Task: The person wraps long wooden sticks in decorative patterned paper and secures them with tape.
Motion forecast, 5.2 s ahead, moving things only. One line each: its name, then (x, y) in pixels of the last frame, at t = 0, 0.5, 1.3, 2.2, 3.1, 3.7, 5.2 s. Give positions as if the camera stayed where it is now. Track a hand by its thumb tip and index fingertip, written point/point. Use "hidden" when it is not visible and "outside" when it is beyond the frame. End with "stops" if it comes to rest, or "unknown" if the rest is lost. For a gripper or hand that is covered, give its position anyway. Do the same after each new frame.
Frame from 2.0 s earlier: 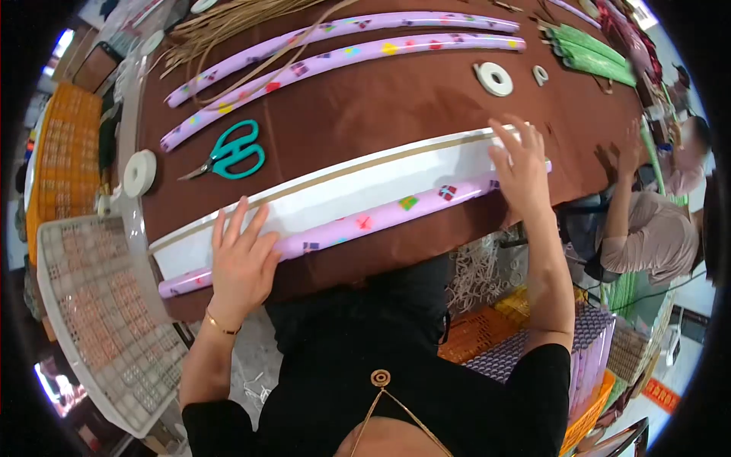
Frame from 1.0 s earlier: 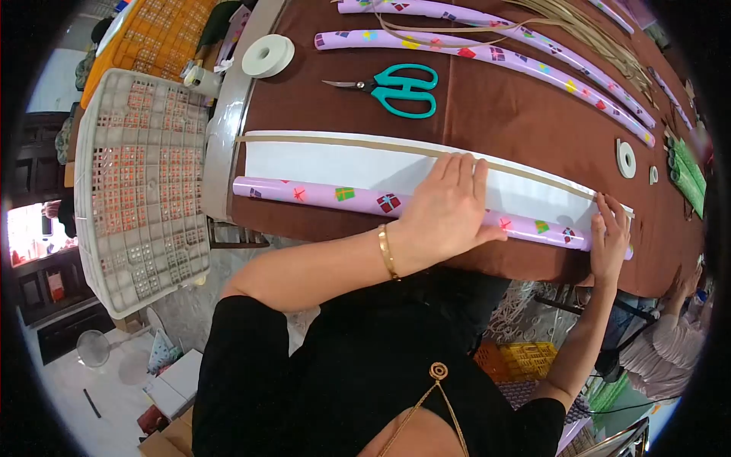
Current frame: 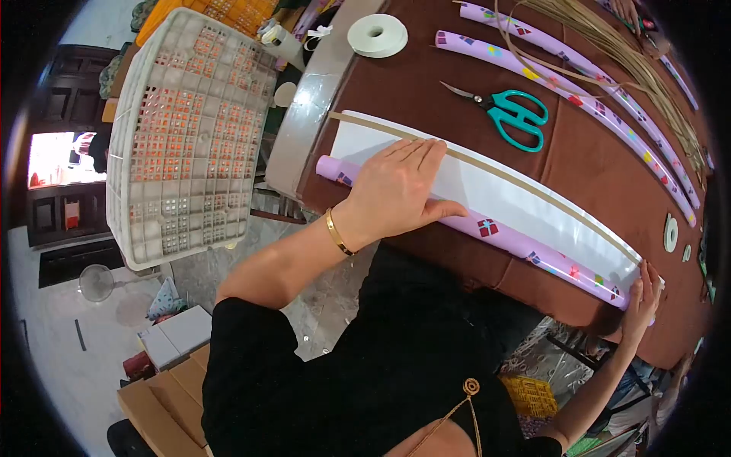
purple patterned wrapping paper roll with brown strip: (491, 231) (491, 227) (489, 226) (490, 227) (541, 253) (549, 255) (547, 251)
left hand: (462, 215)/(437, 143) (426, 188)/(397, 131) (356, 133)/(332, 97) (309, 95)/(312, 78) (479, 236)/(499, 217) (484, 235)/(500, 217) (495, 246)/(517, 225)

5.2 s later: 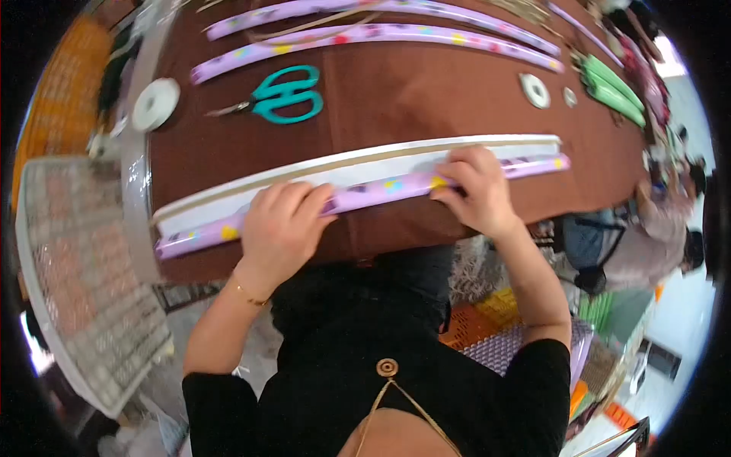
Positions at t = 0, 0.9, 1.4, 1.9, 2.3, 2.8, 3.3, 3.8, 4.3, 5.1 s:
purple patterned wrapping paper roll with brown strip: (383, 191) (420, 172) (428, 181) (426, 178) (427, 178) (404, 180) (413, 182) (368, 192) stops
left hand: (327, 220)/(328, 189) (338, 204)/(347, 176) (335, 216)/(348, 193) stops
right hand: (435, 195)/(442, 170) (437, 173)/(451, 158) (460, 172)/(462, 155) (561, 166)/(547, 144) (557, 167)/(541, 143) (571, 168)/(555, 147) (576, 162)/(567, 146) (493, 175)/(492, 137) (471, 179)/(473, 136) (469, 175)/(472, 134)

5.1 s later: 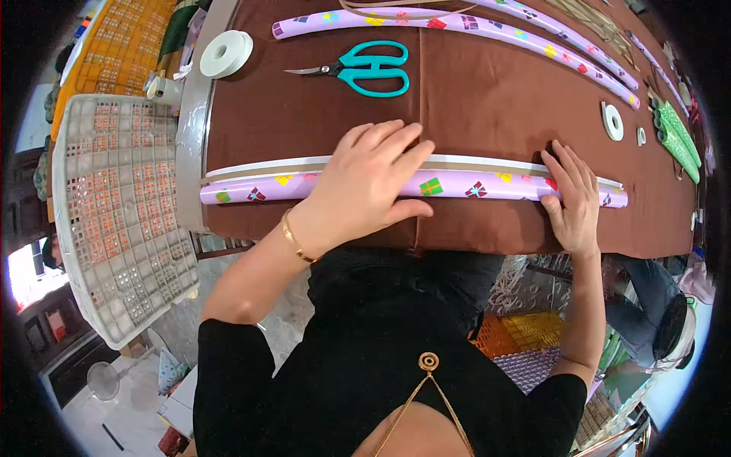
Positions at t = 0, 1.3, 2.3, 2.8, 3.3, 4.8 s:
purple patterned wrapping paper roll with brown strip: (434, 184) (433, 184) (406, 181) (401, 178) (428, 176) (495, 161)
left hand: (421, 207)/(426, 145) (361, 205)/(347, 158) (363, 214)/(349, 166) (377, 196)/(371, 171) (374, 193)/(376, 161) (430, 189)/(427, 180)

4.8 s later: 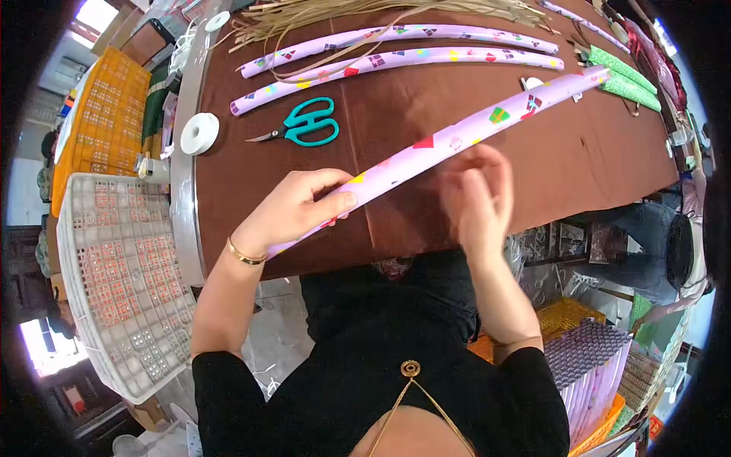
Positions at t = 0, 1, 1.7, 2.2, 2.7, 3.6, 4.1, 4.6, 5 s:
purple patterned wrapping paper roll with brown strip: (405, 163) (427, 172) (446, 167) (481, 164) (480, 172) (481, 182) (481, 184) stops
left hand: (355, 200)/(359, 196) (406, 194)/(398, 199) (398, 233)/(414, 193) (372, 279)/(381, 241) (327, 308)/(335, 270) (311, 310)/(319, 270) (309, 316)/(320, 277) stops
right hand: (467, 171)/(474, 146) (439, 169)/(426, 149) (410, 189)/(424, 148) (534, 115)/(527, 99) (569, 99)/(558, 84) (604, 112)/(593, 87) (602, 116)/(621, 101) (598, 117)/(615, 109) (593, 112)/(611, 104)

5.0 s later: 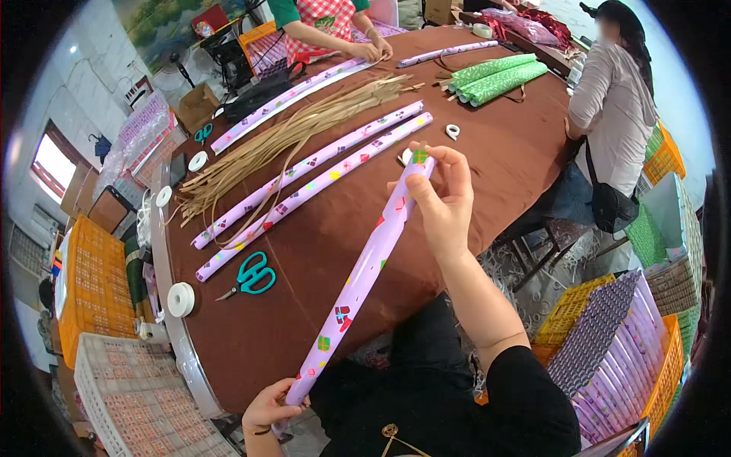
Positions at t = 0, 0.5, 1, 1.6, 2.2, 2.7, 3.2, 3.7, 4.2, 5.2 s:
purple patterned wrapping paper roll with brown strip: (360, 280) (367, 285) (404, 252) (421, 237) (437, 219) (432, 229) (404, 254) (379, 236) (365, 237) (367, 239)
left hand: (301, 409)/(304, 384) (320, 364)/(331, 331) (334, 339)/(350, 344) (318, 389)/(341, 351) (307, 398)/(330, 354) (290, 410)/(317, 350) (296, 385)/(316, 346) (317, 366)/(326, 332) (307, 371)/(308, 333) (303, 387)/(305, 349)
right hand: (407, 175)/(427, 149) (417, 164)/(394, 165) (438, 116)/(422, 127) (447, 110)/(435, 120) (470, 108)/(459, 116) (469, 117)/(455, 124) (461, 131)/(442, 137) (381, 202)/(383, 185) (372, 210)/(362, 194) (385, 188)/(372, 178)

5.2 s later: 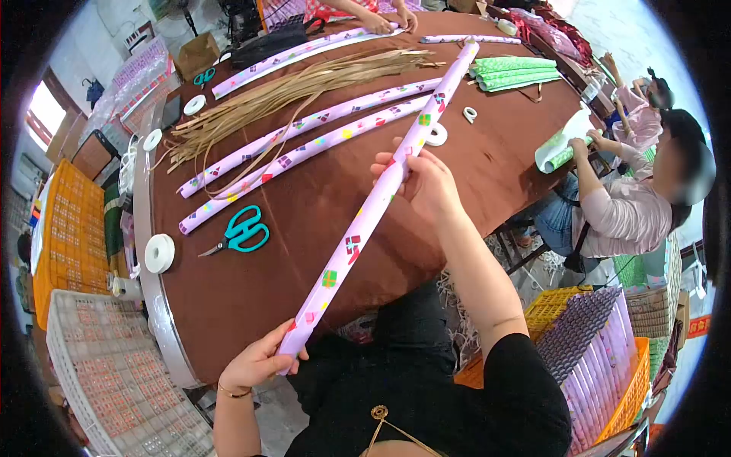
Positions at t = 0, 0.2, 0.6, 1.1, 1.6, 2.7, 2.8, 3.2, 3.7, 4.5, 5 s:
purple patterned wrapping paper roll with brown strip: (375, 206) (371, 213) (334, 152) (315, 148) (313, 148) (321, 110) (414, 143) stops
purple patterned wrapping paper roll: hidden hidden hidden hidden hidden hidden hidden (540, 453) (540, 453) outside (548, 359)
left hand: (294, 362)/(296, 318) (281, 368)/(289, 327) (183, 315)/(216, 292) (227, 315)/(251, 294) (255, 169)/(239, 166) (225, 139)/(229, 131) (214, 137)/(218, 120) (304, 152)/(312, 135) (344, 202)/(354, 186) (308, 245)/(317, 229) (350, 305)/(362, 279)
right hand: (409, 155)/(394, 142) (425, 140)/(410, 133) (402, 109)/(398, 115) (377, 108)/(375, 117) (369, 107)/(368, 116) (384, 125)/(387, 122) (422, 156)/(424, 151) (579, 353)/(580, 354) (540, 426)/(544, 418) (514, 449)/(524, 437) (516, 297)/(527, 284)

